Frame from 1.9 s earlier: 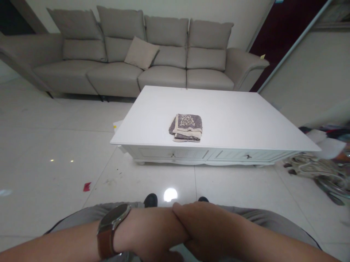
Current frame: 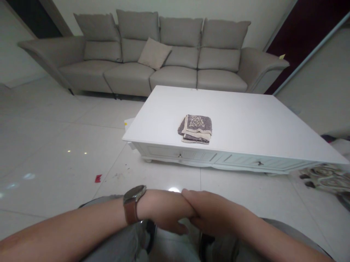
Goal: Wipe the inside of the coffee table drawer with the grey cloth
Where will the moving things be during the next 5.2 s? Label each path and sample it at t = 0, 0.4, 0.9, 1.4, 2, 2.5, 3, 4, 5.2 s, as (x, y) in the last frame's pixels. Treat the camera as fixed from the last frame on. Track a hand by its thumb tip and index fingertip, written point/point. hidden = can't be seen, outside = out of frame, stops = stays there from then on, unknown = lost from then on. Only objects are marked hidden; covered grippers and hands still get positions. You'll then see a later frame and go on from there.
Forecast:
grey patterned cloth: (196, 129) (196, 129) (196, 129) (196, 129) (196, 129) (196, 129) (196, 129) (196, 129) (189, 137)
white-fronted wooden drawer: (178, 154) (178, 154) (179, 155) (180, 158) (180, 158) (179, 162) (175, 169) (177, 182) (174, 184)
left hand: (188, 237)/(198, 225) (177, 173)/(182, 163) (179, 166)/(182, 158) (179, 173)/(181, 165) (180, 164)/(182, 155) (177, 164)/(182, 161) (179, 176)/(180, 176) (175, 202)/(178, 201) (167, 216)/(171, 209)
right hand: (192, 216)/(181, 201) (198, 197)/(191, 187) (197, 201)/(190, 189) (200, 199)/(192, 188) (199, 197)/(192, 187) (198, 190)/(192, 182) (196, 185)/(191, 179) (201, 179)/(198, 173) (192, 145)/(187, 139)

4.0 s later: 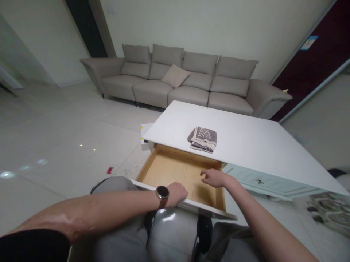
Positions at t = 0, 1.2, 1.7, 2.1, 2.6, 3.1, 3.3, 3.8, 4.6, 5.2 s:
grey patterned cloth: (203, 138) (197, 144) (200, 176) (212, 171) (203, 164) (209, 164) (209, 166) (174, 155) (210, 166) (186, 159)
white-fronted wooden drawer: (182, 180) (180, 181) (177, 179) (175, 177) (176, 178) (177, 178) (178, 178) (181, 177) stops
left hand: (178, 197)/(180, 198) (169, 206)/(173, 202) unknown
right hand: (203, 180)/(201, 176) (198, 151)/(194, 146) (202, 184)/(198, 172) (202, 173)/(204, 168) (198, 164)/(206, 160) (204, 165)/(212, 160) (205, 165)/(213, 161) (175, 161)/(176, 152) (213, 173)/(220, 167) (185, 161)/(189, 156)

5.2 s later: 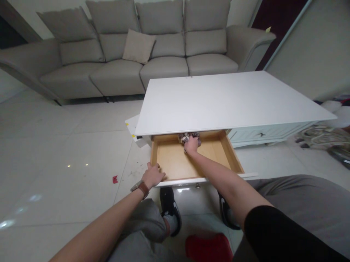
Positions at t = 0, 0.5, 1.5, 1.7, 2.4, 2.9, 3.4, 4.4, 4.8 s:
grey patterned cloth: (189, 139) (211, 137) (173, 145) (194, 146) (194, 156) (203, 146) (212, 138) (209, 137) (157, 145)
right hand: (189, 142)/(191, 135) (213, 138)/(217, 133) (173, 149)/(173, 147) (197, 149)/(194, 145) (204, 160)/(194, 154) (208, 150)/(204, 145) (206, 136)/(212, 130) (206, 137)/(212, 133) (159, 146)/(159, 140)

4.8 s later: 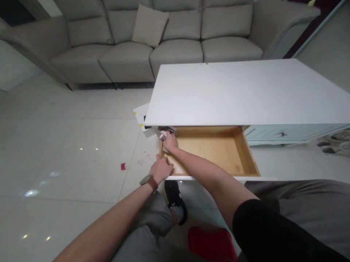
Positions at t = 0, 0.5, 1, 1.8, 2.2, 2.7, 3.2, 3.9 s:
grey patterned cloth: (166, 137) (165, 142) (165, 136) (166, 161) (165, 164) (167, 162) (176, 135) (198, 143)
left hand: (171, 164)/(168, 164) (171, 164)/(168, 164) (172, 163)/(168, 164) (161, 183)/(162, 179) (155, 182)/(156, 171) (157, 183)/(159, 169) (159, 182)/(160, 168) (163, 182)/(165, 176)
right hand: (168, 138)/(168, 132) (169, 151)/(161, 140) (166, 142)/(162, 131) (168, 170)/(157, 162) (166, 172)/(157, 169) (169, 167)/(160, 164) (179, 140)/(172, 134) (201, 146)/(198, 145)

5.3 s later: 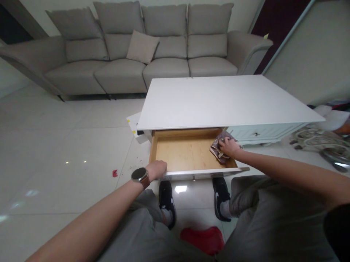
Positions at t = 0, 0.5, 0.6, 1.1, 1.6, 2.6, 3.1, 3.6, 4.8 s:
grey patterned cloth: (223, 147) (221, 142) (220, 141) (221, 161) (201, 158) (207, 143) stops

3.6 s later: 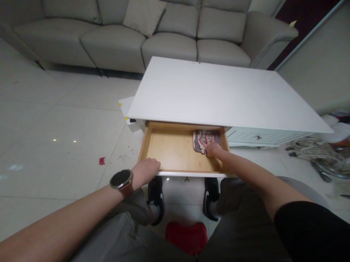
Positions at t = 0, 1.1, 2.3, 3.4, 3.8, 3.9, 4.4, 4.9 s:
grey patterned cloth: (206, 140) (205, 141) (206, 142) (160, 140) (159, 150) (158, 150) (160, 151) (164, 149)
left hand: (154, 173)/(154, 173) (154, 174)/(155, 173) (155, 169)/(156, 172) (156, 168)/(157, 172) (158, 165)/(160, 167) (157, 166)/(158, 168) (157, 169)/(157, 172) (155, 169)/(155, 174)
right hand: (208, 155)/(200, 138) (207, 155)/(199, 138) (207, 153)/(199, 139) (154, 147)/(155, 146) (153, 162)/(151, 156) (155, 163)/(151, 155) (156, 162)/(151, 148) (158, 160)/(155, 145)

